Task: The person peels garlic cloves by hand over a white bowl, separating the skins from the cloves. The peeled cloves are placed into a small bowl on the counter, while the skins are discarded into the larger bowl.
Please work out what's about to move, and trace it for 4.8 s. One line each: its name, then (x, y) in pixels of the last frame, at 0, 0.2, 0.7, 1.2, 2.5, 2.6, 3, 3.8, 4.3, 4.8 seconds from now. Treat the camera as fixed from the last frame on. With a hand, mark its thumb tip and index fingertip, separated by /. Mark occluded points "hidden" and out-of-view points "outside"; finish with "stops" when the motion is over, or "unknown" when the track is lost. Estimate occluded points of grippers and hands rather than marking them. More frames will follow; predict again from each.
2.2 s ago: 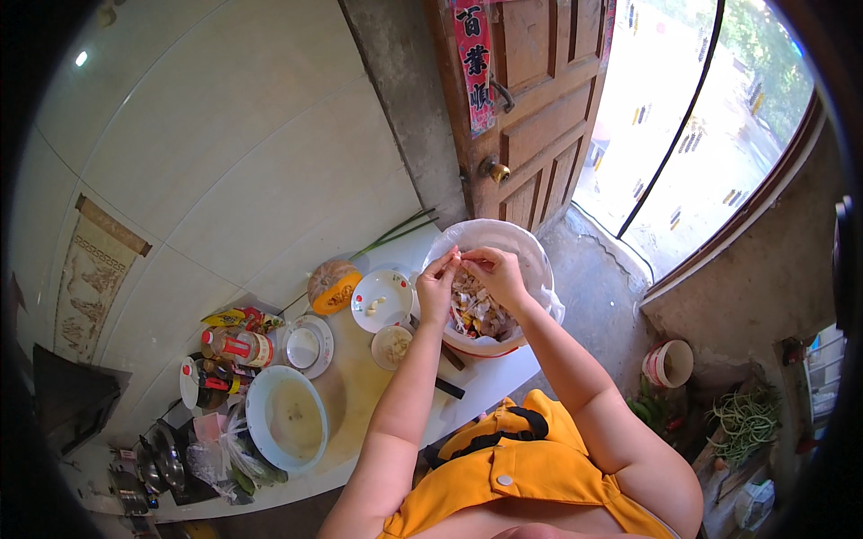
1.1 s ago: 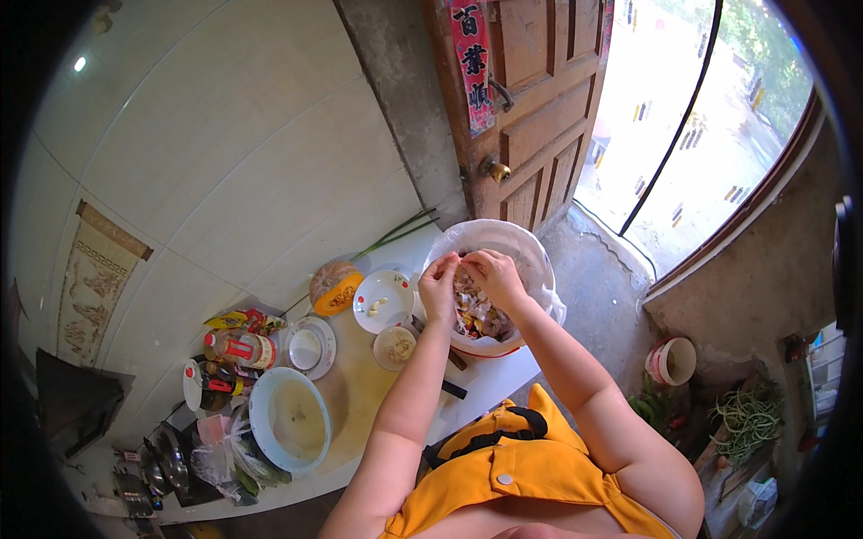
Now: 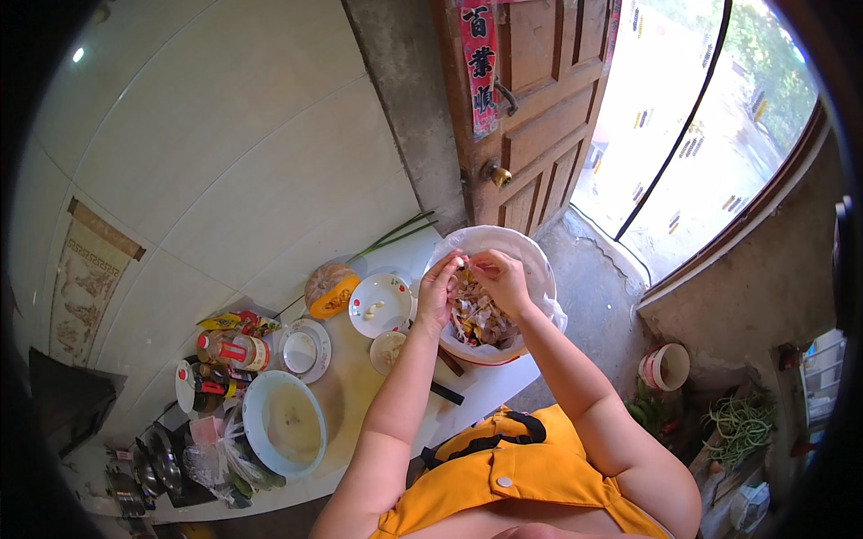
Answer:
left hand: (455, 264)/(457, 252) (460, 262)/(462, 253) (461, 266)/(462, 259) (457, 265)/(462, 260) (462, 276)/(463, 264) (462, 276)/(464, 264) (462, 271)/(460, 262) (466, 272)/(465, 270) stops

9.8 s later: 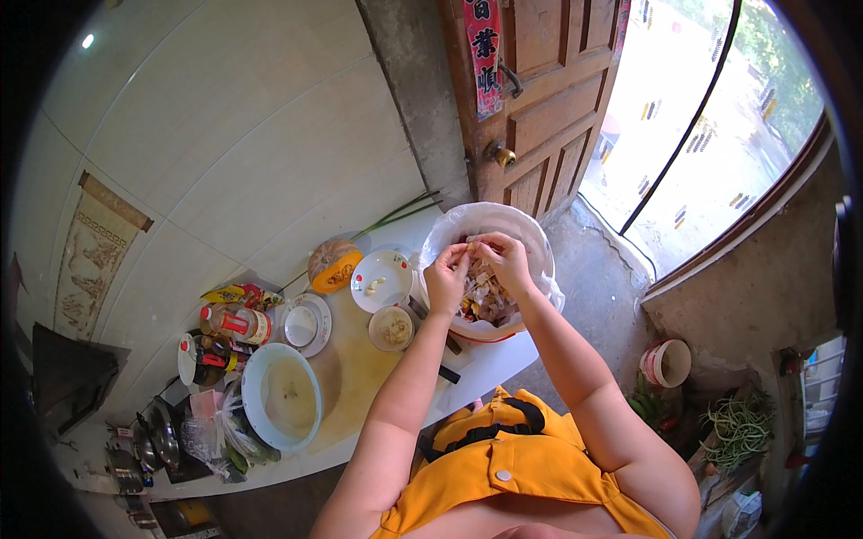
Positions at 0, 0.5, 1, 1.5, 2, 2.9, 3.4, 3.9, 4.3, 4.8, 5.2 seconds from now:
garlic clove: (471, 245) (469, 245) (469, 244) (465, 243) (460, 243) (454, 244) (456, 245) (458, 246) (466, 244) (488, 233) (478, 241)
left hand: (468, 252)/(466, 247) (467, 252)/(465, 246) (466, 252)/(464, 245) (463, 249)/(463, 244) (458, 249)/(457, 242) (453, 248)/(452, 243) (452, 245)/(454, 244) (454, 246)/(458, 245) (460, 246)/(461, 247) (488, 264)/(477, 257) (473, 255)/(480, 256)
right hand: (478, 246)/(475, 243) (477, 246)/(474, 244) (477, 244)/(477, 241) (476, 244)/(477, 243) (480, 244)/(478, 241) (488, 263)/(477, 243) (481, 253)/(486, 256) (489, 262)/(486, 240) (477, 247)/(479, 241) (488, 234)/(488, 233) (477, 248)/(479, 242)

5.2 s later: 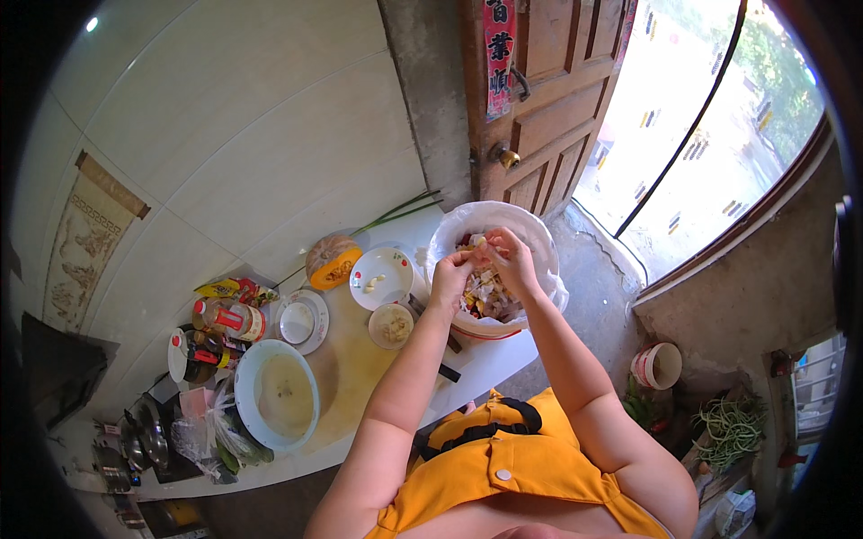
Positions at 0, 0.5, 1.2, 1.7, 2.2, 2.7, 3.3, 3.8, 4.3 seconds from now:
garlic clove: (484, 239) (483, 232) (473, 226) (409, 244) (375, 287) hidden hidden hidden (383, 295)
garlic clove: hidden hidden hidden hidden hidden hidden (366, 288) (399, 254) (470, 245)
left hand: (478, 252)/(484, 254) (483, 266)/(481, 259) (477, 275)/(477, 264) (387, 267)/(397, 267) (364, 310)/(360, 294) (368, 311)/(364, 300) (365, 291)/(351, 272) (390, 259)/(396, 250) (465, 254)/(467, 243)
right hand: (483, 245)/(485, 240) (485, 234)/(484, 232) (472, 229)/(472, 226) (411, 248)/(409, 243) (377, 291)/(380, 289) (400, 296)/(401, 292) (368, 288)/(371, 286) (400, 257)/(404, 252) (476, 252)/(474, 248)

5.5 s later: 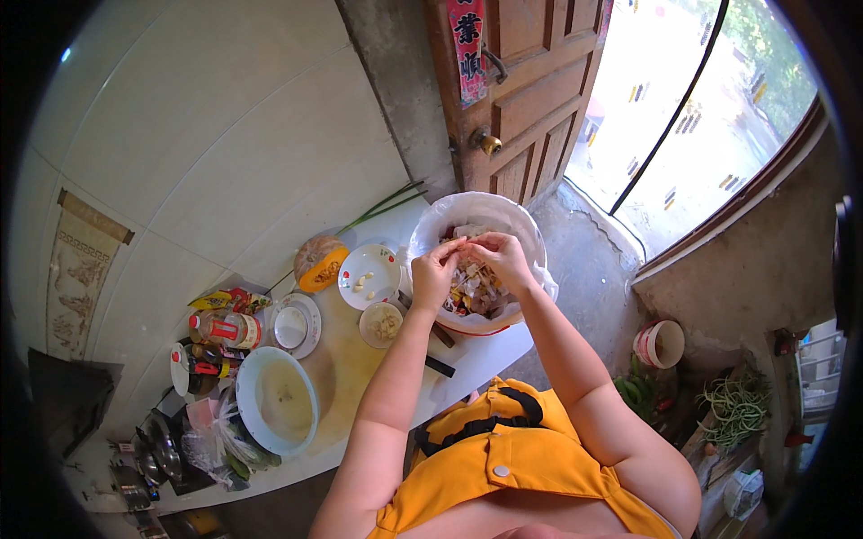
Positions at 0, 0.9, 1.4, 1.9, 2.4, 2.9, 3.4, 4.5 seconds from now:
right hand: (472, 246)/(469, 246) (473, 246)/(471, 242) (474, 245)/(474, 241) (471, 245)/(470, 240) (475, 249)/(474, 246) (472, 245)/(471, 241) (481, 239)/(481, 236) (482, 239)/(483, 235)

